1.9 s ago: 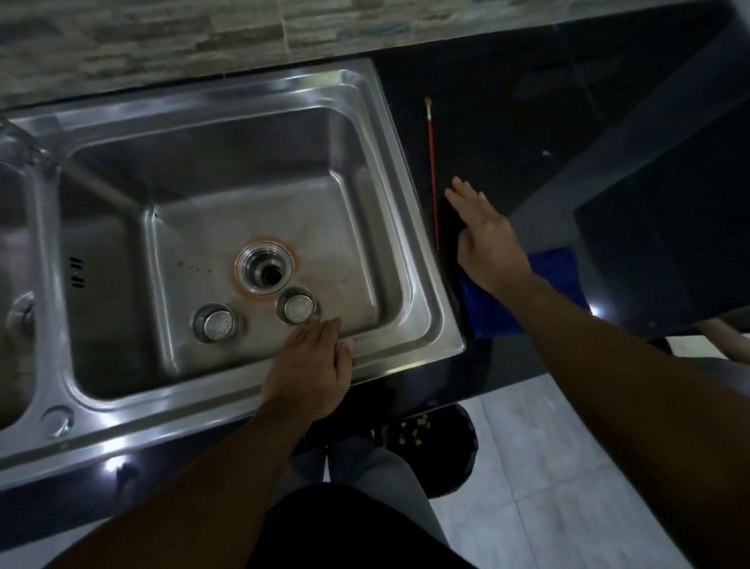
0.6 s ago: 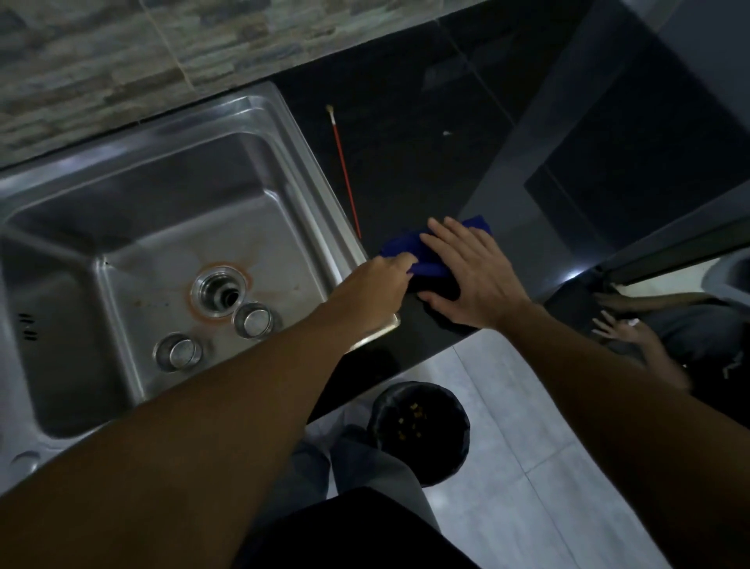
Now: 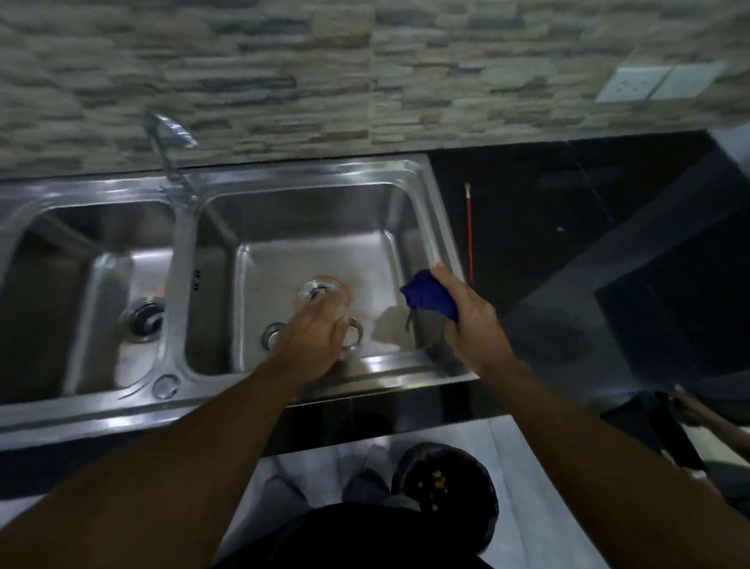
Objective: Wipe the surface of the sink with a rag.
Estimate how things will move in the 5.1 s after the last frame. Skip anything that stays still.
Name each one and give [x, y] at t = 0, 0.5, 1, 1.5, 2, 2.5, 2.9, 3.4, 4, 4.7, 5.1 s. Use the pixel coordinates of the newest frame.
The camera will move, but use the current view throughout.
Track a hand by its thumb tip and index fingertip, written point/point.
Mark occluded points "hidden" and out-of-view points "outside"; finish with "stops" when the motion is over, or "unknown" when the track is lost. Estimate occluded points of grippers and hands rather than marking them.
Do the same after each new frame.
blue rag: [429, 294] [186, 284] [107, 291] [25, 244] outside outside [100, 205] [44, 209] [154, 239] [132, 341] [147, 304]
left hand: [343, 318]/[338, 295] [95, 325]/[98, 304] outside outside outside outside outside outside outside outside unknown
right hand: [450, 320]/[439, 270] [213, 293]/[190, 257] [131, 302]/[111, 272] [43, 254]/[26, 222] outside [28, 255]/outside [134, 221]/[103, 183] [87, 227]/[45, 189] [164, 250]/[156, 220] [147, 359]/[114, 326] [171, 314]/[141, 282]

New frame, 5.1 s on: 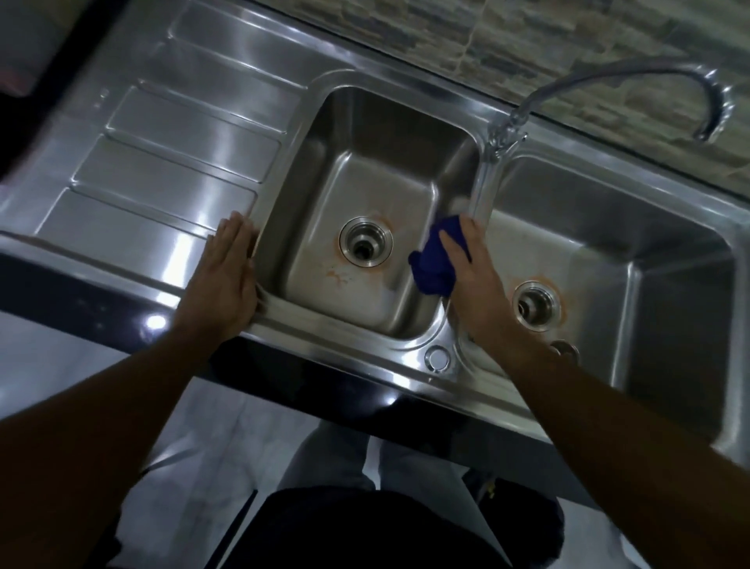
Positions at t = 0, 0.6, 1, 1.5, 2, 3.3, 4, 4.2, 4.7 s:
blue rag: [438, 257] [355, 344] [230, 263] [274, 133] [315, 242] [392, 247] [334, 221] [327, 257] [401, 247]
right hand: [457, 280]/[445, 230] [352, 375]/[327, 330] [236, 286]/[230, 243] [285, 153]/[280, 117] [324, 228]/[316, 197] [366, 253]/[394, 240] [306, 237]/[318, 206] [307, 295]/[305, 252] [368, 272]/[404, 245]

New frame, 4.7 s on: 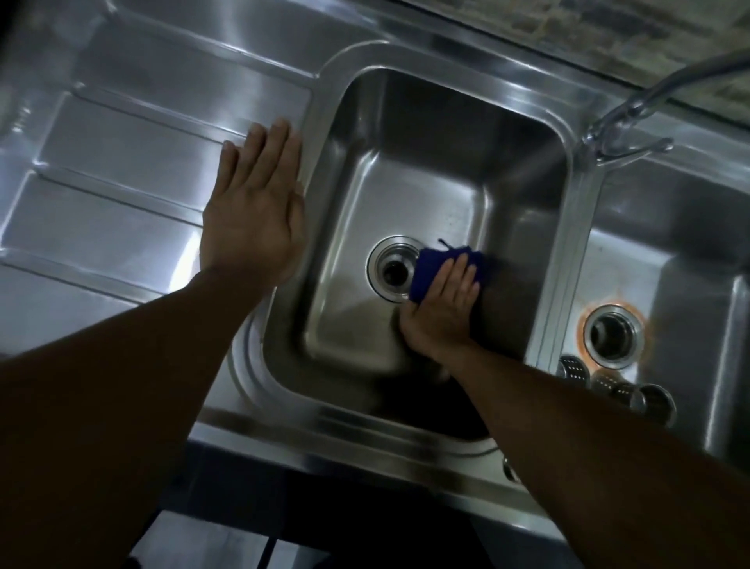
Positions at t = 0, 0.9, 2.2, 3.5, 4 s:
blue rag: [445, 273] [450, 252] [367, 331] [571, 276] [639, 182]
left hand: [294, 185]/[290, 130] [293, 186]/[291, 131] [294, 192]/[289, 134] [442, 411]/[438, 364] [516, 325]/[496, 278]
right hand: [405, 308]/[447, 269] [419, 275]/[454, 235] [366, 334]/[350, 326] [561, 307]/[583, 263] [655, 200]/[663, 163]

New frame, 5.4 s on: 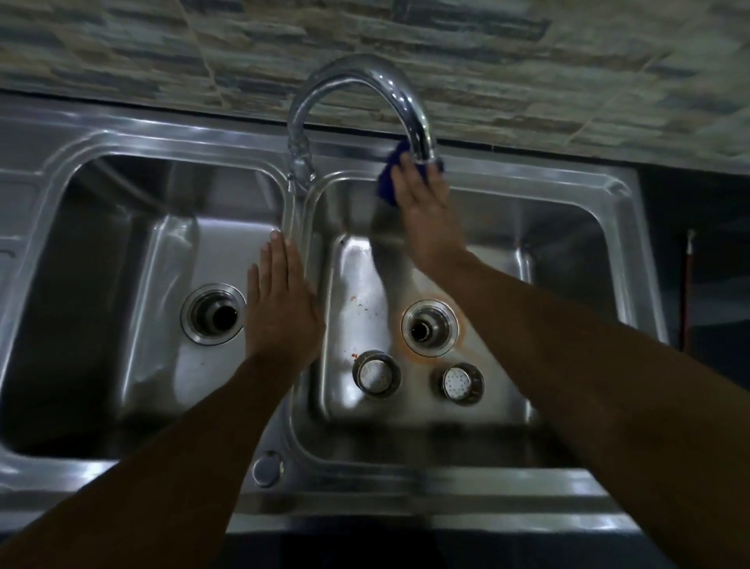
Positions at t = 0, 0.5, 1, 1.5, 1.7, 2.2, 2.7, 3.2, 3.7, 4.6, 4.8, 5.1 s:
blue rag: [405, 174] [607, 221] [616, 282] [621, 408] [554, 422] [312, 408] [361, 328] [346, 254] [514, 267] [480, 270] [511, 273] [377, 255]
left hand: [306, 285]/[283, 243] [402, 409]/[380, 372] [427, 437]/[411, 399] [387, 472]/[381, 419] [277, 481]/[270, 423] [228, 495]/[221, 433] [301, 311]/[285, 266] [315, 286]/[303, 248] [318, 288]/[304, 247] stops
right hand: [418, 214]/[405, 159] [590, 265]/[615, 213] [600, 318]/[622, 268] [612, 454]/[622, 403] [558, 459]/[559, 415] [302, 453]/[312, 397] [370, 339]/[373, 300] [333, 282]/[335, 249] [501, 290]/[521, 267] [474, 295]/[481, 265] [489, 295]/[509, 267] [371, 300]/[372, 251]

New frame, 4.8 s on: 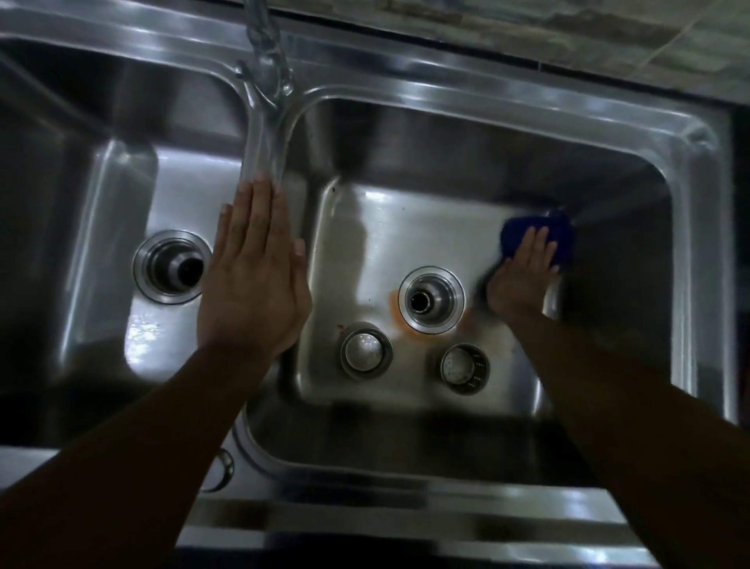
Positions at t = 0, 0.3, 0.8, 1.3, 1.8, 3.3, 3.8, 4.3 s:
blue rag: [536, 241] [375, 208] [517, 237] [494, 281] [504, 264] [528, 290] [505, 343] [431, 341]
metal drain strainer basket: [463, 368] [463, 368] [463, 368] [463, 368] [468, 370] [435, 419] stops
left hand: [292, 242]/[268, 185] [292, 239]/[270, 184] [296, 243]/[271, 188] [380, 340]/[397, 285] [473, 406]/[466, 345] [451, 446]/[428, 367] stops
right hand: [506, 265]/[534, 234] [364, 263]/[369, 202] [509, 269]/[522, 229] [491, 324]/[489, 276] [496, 307]/[499, 255] [512, 325]/[526, 279] [509, 396]/[497, 334] [448, 397]/[415, 352]

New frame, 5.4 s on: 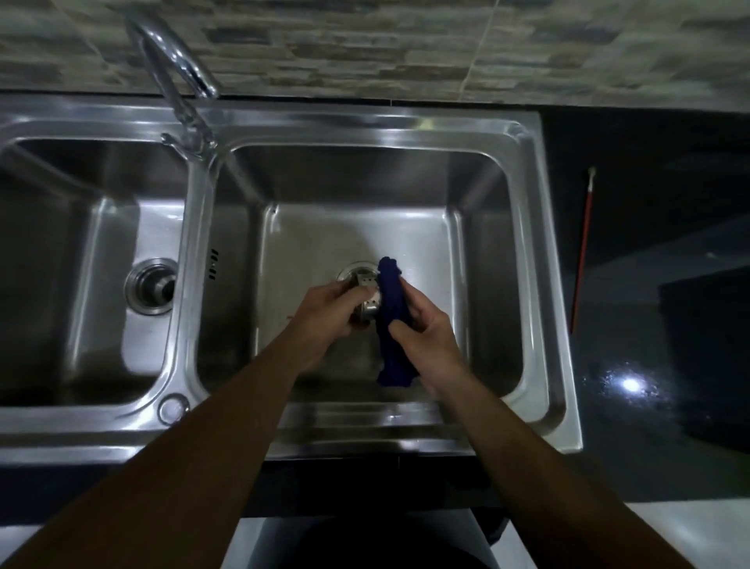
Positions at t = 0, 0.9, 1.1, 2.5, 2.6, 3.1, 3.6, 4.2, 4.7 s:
blue rag: [394, 319] [427, 312] [420, 319] [322, 300] [326, 266] [295, 330] [388, 346] [377, 351] [307, 317]
metal drain strainer basket: [367, 296] [417, 237] [420, 238] [393, 237] stops
left hand: [372, 291]/[375, 284] [425, 257]/[412, 215] [427, 256]/[413, 212] [261, 264]/[248, 214] [261, 260]/[249, 213] [264, 258]/[247, 210] [265, 256]/[247, 211] [262, 258]/[248, 213] [263, 265]/[254, 211]
right hand: [391, 328]/[395, 279] [424, 331]/[432, 299] [420, 338]/[425, 305] [314, 332]/[315, 295] [314, 291]/[319, 257] [293, 357]/[265, 328] [390, 368]/[365, 342] [380, 369]/[352, 350] [308, 339]/[282, 319]

